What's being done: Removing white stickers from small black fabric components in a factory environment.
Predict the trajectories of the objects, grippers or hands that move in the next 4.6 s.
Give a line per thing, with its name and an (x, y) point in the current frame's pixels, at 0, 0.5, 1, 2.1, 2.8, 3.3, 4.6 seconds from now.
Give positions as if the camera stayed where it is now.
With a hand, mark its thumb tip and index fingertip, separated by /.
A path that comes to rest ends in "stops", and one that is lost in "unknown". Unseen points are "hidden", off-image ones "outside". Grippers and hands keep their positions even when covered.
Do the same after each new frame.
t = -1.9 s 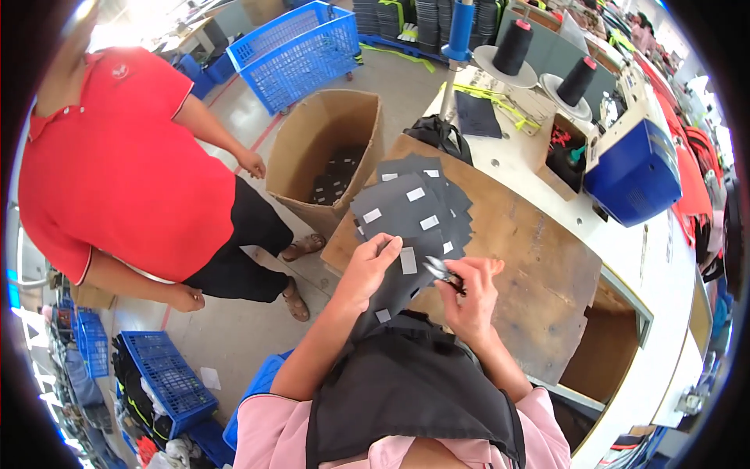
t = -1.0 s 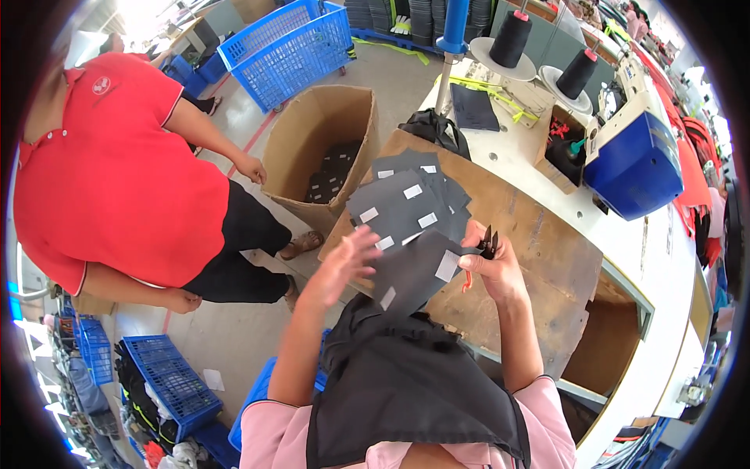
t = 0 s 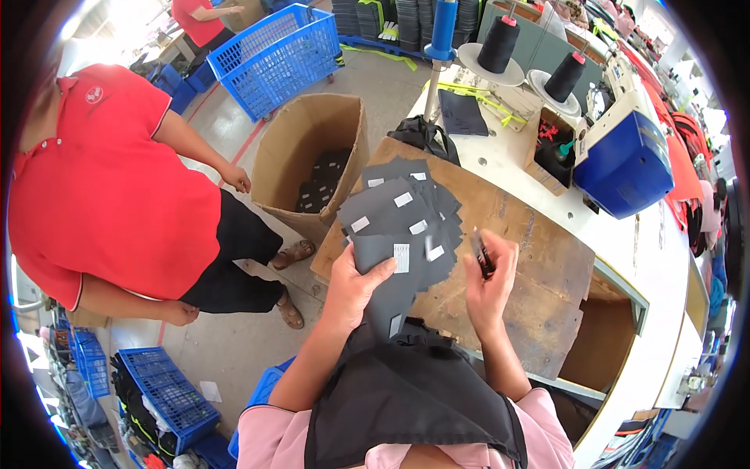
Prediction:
black thread snips with orange cord: (483, 256) (418, 267) (426, 270) (442, 252) (465, 256) (440, 250) (446, 279)
black fabric piece with white patches: (387, 281) (387, 283) (386, 287) (382, 236) (358, 241) (321, 240) (394, 241)
left hand: (396, 263)/(390, 243) (394, 263)/(377, 237) (390, 267)/(372, 240) (367, 270)/(361, 274) (340, 242)/(323, 242) (298, 243)/(279, 236) (382, 216)/(351, 193)
right hand: (464, 253)/(486, 234) (417, 276)/(422, 255) (417, 273)/(421, 256) (431, 251)/(431, 241) (454, 256)/(455, 246) (426, 254)/(418, 247) (446, 258)/(439, 261)

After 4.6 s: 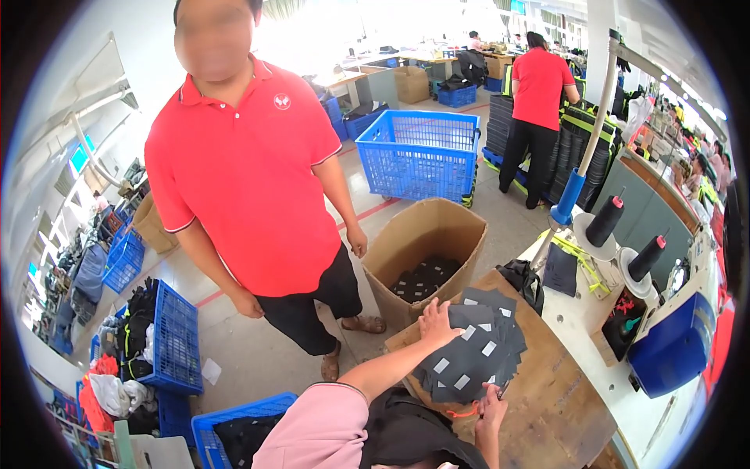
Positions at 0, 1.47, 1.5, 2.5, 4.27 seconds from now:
black thread snips with orange cord: (483, 402) (505, 381) (505, 380) (493, 391) hidden
black fabric piece with white patches: (459, 355) (472, 369) (472, 369) (457, 389) (444, 380)
stack of black fabric pieces with white patches: (473, 345) (470, 347) (469, 348) (451, 366) (403, 377)
left hand: (461, 331)/(446, 302) (473, 355)/(479, 348) (475, 358)/(482, 351) (450, 375)/(452, 364) (428, 377)/(429, 361)
right hand: (492, 385)/(486, 386) (507, 368)/(506, 361) (508, 368)/(507, 361) (501, 378)/(499, 370) unknown

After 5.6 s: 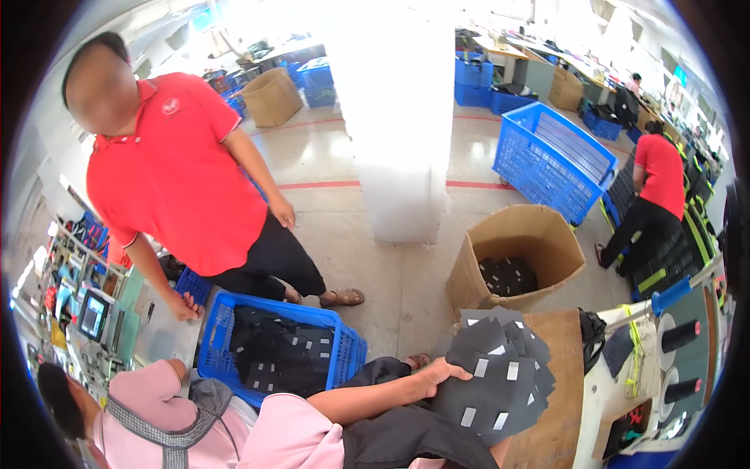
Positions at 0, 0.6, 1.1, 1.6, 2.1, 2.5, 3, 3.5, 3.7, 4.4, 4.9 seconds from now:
black thread snips with orange cord: hidden hidden hidden hidden hidden hidden (509, 329) (435, 352) (403, 365) (378, 391) (404, 389)
black fabric piece with white patches: (483, 392) (491, 390) (491, 392) (483, 391) (492, 339) (523, 265) hidden hidden hidden hidden hidden
stack of black fabric pieces with white patches: (496, 375) (502, 367) (501, 367) (489, 385) (486, 355) (514, 297) (515, 282) stops
left hand: (470, 377)/(475, 368) (474, 374)/(477, 366) (473, 377)/(476, 370) (466, 378)/(472, 366) (478, 320)/(481, 319) (511, 249)/(510, 253) (466, 304)/(469, 278) (385, 375)/(386, 365) (365, 395)/(364, 387) (368, 425)/(367, 418) (380, 423)/(379, 417)

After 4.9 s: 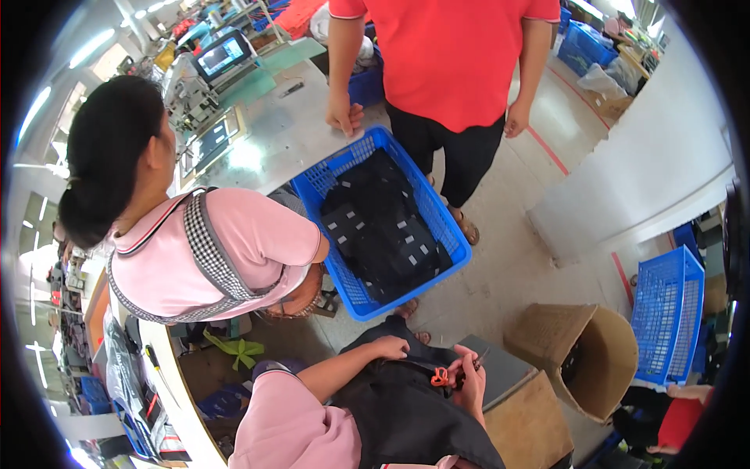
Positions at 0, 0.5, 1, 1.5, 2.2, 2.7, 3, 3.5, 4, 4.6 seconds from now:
black thread snips with orange cord: (471, 368) (464, 350) (458, 333) (472, 332) (489, 364) (487, 346) (493, 339) (486, 351) (481, 354) (468, 318)
left hand: (404, 358)/(407, 351) (402, 342)/(404, 339) (383, 310)/(384, 309) (373, 300)/(373, 298) (398, 296)/(400, 293) (398, 288)/(398, 287) (381, 297)/(383, 299) (393, 314)/(393, 311) (389, 317)/(390, 314) (378, 308)/(379, 307)
right hand: (471, 352)/(458, 349) (461, 336)/(448, 334) (455, 321)/(442, 319) (473, 319)/(460, 315) (492, 354)/(482, 344) (492, 336)/(482, 330) (496, 328)/(485, 323) (491, 336)/(479, 332) (485, 339)/(473, 336) (466, 304)/(454, 303)

